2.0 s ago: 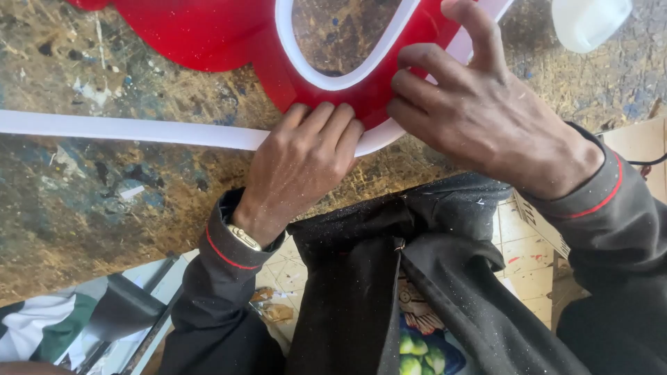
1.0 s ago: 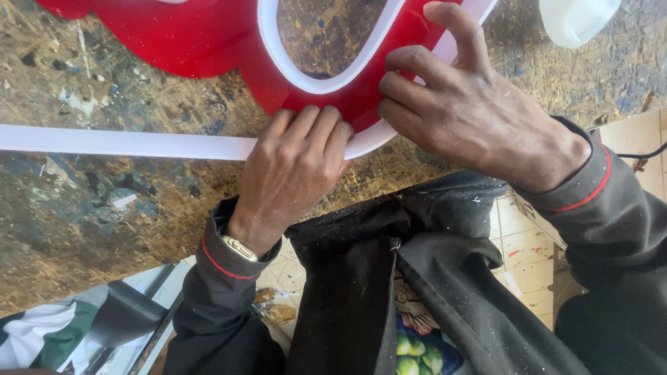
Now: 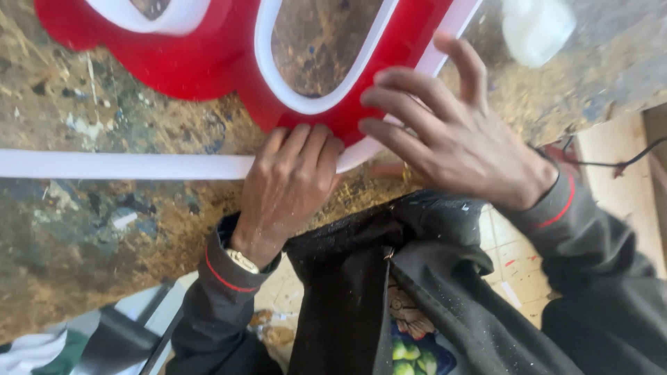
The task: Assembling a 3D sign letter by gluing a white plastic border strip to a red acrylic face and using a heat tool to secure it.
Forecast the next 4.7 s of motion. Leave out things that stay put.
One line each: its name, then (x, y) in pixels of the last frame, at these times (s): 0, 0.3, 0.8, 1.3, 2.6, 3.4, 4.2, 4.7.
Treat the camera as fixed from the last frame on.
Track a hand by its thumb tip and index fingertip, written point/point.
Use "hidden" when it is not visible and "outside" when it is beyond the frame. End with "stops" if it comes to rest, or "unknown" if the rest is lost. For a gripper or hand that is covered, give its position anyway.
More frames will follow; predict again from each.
red acrylic letter face: (236, 52) (242, 26) (253, 9) (261, 16) (260, 15) (250, 13) outside (242, 1)
white plastic border strip: (229, 167) (227, 167) (236, 167) (247, 170) (245, 170) (225, 167) (243, 163) (284, 166)
translucent glue bottle with nozzle: (537, 29) (534, 30) (513, 79) (428, 68) (408, 93) outside stops
left hand: (336, 147)/(331, 153) (350, 163)/(330, 161) (333, 141)/(325, 161) (332, 144)/(327, 156) (328, 141)/(325, 158) (327, 139)/(323, 169) (371, 140)/(361, 141) (402, 94)/(403, 117)
right hand: (356, 174)/(368, 112) (509, 33)/outside (482, 118)/(506, 39) (381, 81)/(394, 59) (359, 97)/(371, 76) outside outside outside

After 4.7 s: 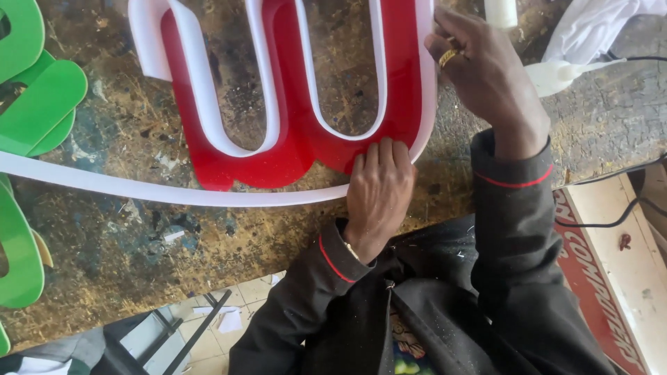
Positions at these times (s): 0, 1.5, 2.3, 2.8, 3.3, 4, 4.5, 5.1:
red acrylic letter face: (294, 89) (292, 100) (297, 110) (294, 106) (291, 130) stops
white plastic border strip: (307, 196) (316, 193) (271, 202) (237, 196) (241, 206) (247, 210) (271, 208) (289, 210)
left hand: (397, 151)/(398, 168) (402, 143)/(400, 165) (342, 189)/(352, 172) (307, 183)/(323, 164) (330, 190)/(338, 179) (331, 186)/(345, 178) (360, 185)/(359, 177) (377, 175)/(380, 178)
right hand: (433, 39)/(448, 59) (423, 108)/(428, 78) (421, 132)/(427, 136) (421, 134)/(426, 136) (429, 130)/(423, 118) (434, 135)/(424, 124) (429, 127)/(426, 106) (429, 126)/(428, 101)

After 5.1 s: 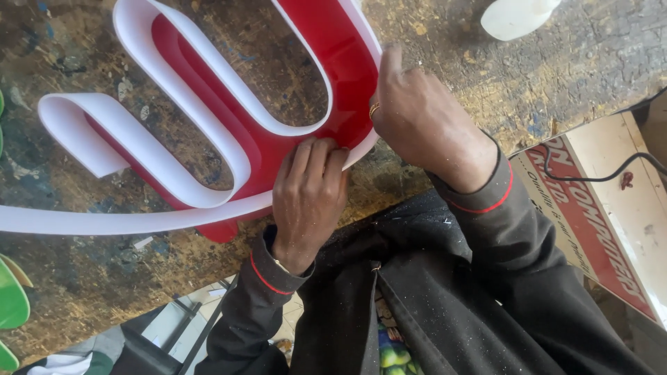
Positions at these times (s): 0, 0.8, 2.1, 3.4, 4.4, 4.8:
white plastic border strip: (245, 206) (251, 202) (253, 197) stops
left hand: (338, 154)/(342, 157) (345, 151)/(341, 160) (331, 154)/(330, 161) (335, 154)/(334, 162) (333, 150)/(332, 167) (332, 149)/(331, 169)
right hand: (389, 89)/(387, 58) (425, 89)/(370, 72) (397, 82)/(371, 90) (363, 117)/(387, 91) (389, 101)/(390, 91) (383, 112)/(387, 87)

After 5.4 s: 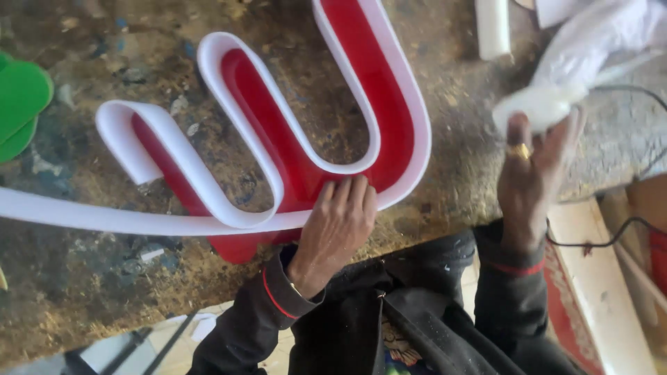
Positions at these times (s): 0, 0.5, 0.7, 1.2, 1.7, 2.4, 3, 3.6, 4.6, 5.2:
white plastic border strip: (279, 221) (290, 220) (290, 222) (293, 220) (295, 221) (296, 219) (286, 220) (282, 220) (275, 224) (281, 224)
translucent glue bottle with nozzle: (537, 108) (461, 133) (418, 125) (396, 140) (392, 157) (385, 159) (535, 132) (517, 133) stops
left hand: (366, 192)/(360, 205) (365, 190)/(357, 205) (368, 191)/(357, 203) (367, 193)/(359, 202) (367, 192)/(360, 202) (369, 191)/(361, 199) (367, 190)/(360, 209) (366, 189)/(360, 207) (356, 198)/(352, 213) (238, 231)/(209, 229)
right hand: (523, 120)/(551, 87) (442, 135)/(449, 116) (393, 130)/(402, 120) (375, 148)/(385, 134) (368, 164)/(375, 154) (359, 163)/(367, 149) (553, 121)/(550, 120) (489, 164)/(576, 143) (396, 209)/(383, 203) (393, 212)/(388, 202)

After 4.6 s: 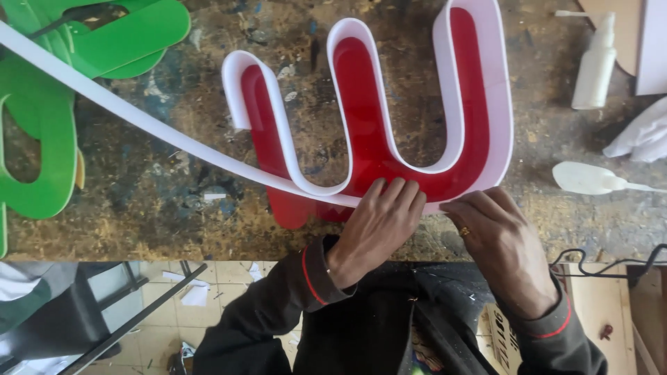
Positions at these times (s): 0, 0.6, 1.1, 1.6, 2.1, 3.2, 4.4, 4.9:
red acrylic letter face: (367, 130) (369, 131) (369, 130) (369, 130) (373, 121) (379, 108) (378, 117) (378, 120)
white plastic border strip: (333, 199) (340, 201) (343, 199) (345, 191) (354, 178) (393, 192) stops
left hand: (413, 198)/(405, 210) (295, 198)/(273, 187) (302, 208)/(291, 206) (308, 208)/(298, 217) (325, 209)/(310, 227) (333, 165)/(391, 166) (364, 170)/(374, 172) (362, 165)/(370, 170)
right hand: (451, 216)/(441, 208) (447, 218)/(445, 208) (447, 219)/(445, 207) (458, 218)/(437, 205) (472, 213)/(429, 201) (451, 215)/(433, 205) (463, 212)/(452, 200) (466, 206)/(452, 199)

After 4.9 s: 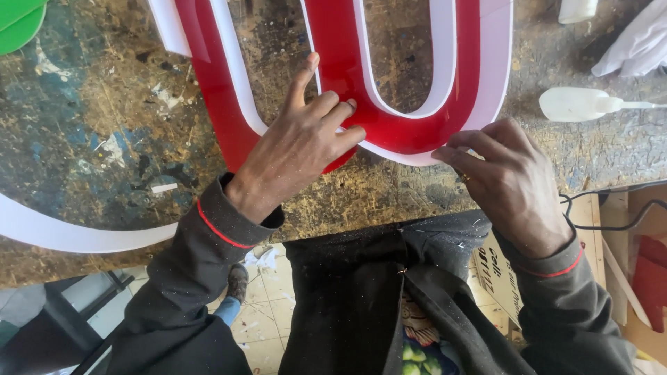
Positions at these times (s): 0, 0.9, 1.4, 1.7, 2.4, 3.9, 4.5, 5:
red acrylic letter face: (342, 68) (344, 72) (344, 77) (345, 78) (344, 80) (349, 82) stops
left hand: (331, 125)/(342, 130) (335, 118)/(342, 131) (333, 109)/(336, 134) (330, 107)/(335, 132) (335, 108)/(338, 131) (333, 105)/(340, 127) stops
right hand: (453, 156)/(437, 150) (427, 159)/(404, 150) (427, 156)/(404, 150) (436, 160)/(405, 153) (400, 155)/(386, 148) (453, 150)/(440, 146) (456, 154)/(435, 147) (425, 156)/(428, 151)

